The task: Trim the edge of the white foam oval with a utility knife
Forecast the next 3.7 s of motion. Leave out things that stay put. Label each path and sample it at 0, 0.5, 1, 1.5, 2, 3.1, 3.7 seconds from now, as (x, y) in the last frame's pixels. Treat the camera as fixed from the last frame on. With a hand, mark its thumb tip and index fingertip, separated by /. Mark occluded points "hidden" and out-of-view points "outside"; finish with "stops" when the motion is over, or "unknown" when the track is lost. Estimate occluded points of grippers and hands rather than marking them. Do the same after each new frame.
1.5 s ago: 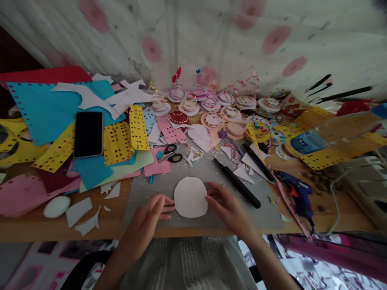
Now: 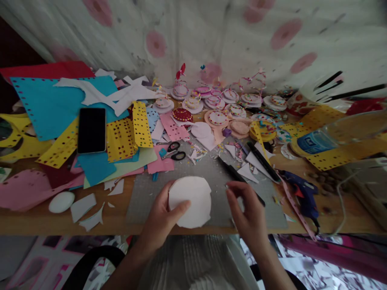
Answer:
black utility knife: (241, 180) (243, 184) (212, 211) (211, 217) (213, 216) (229, 197) (226, 195)
left hand: (191, 199)/(185, 183) (188, 206)/(183, 208) (185, 206)/(192, 183) (181, 210)/(191, 184) (183, 208)/(194, 184) (174, 197)/(180, 189) (184, 192)/(182, 187)
right hand: (229, 192)/(228, 186) (235, 187)/(244, 183) (213, 219)/(209, 203) (213, 228)/(207, 210) (215, 225)/(210, 209) (213, 198)/(218, 198) (210, 191)/(212, 192)

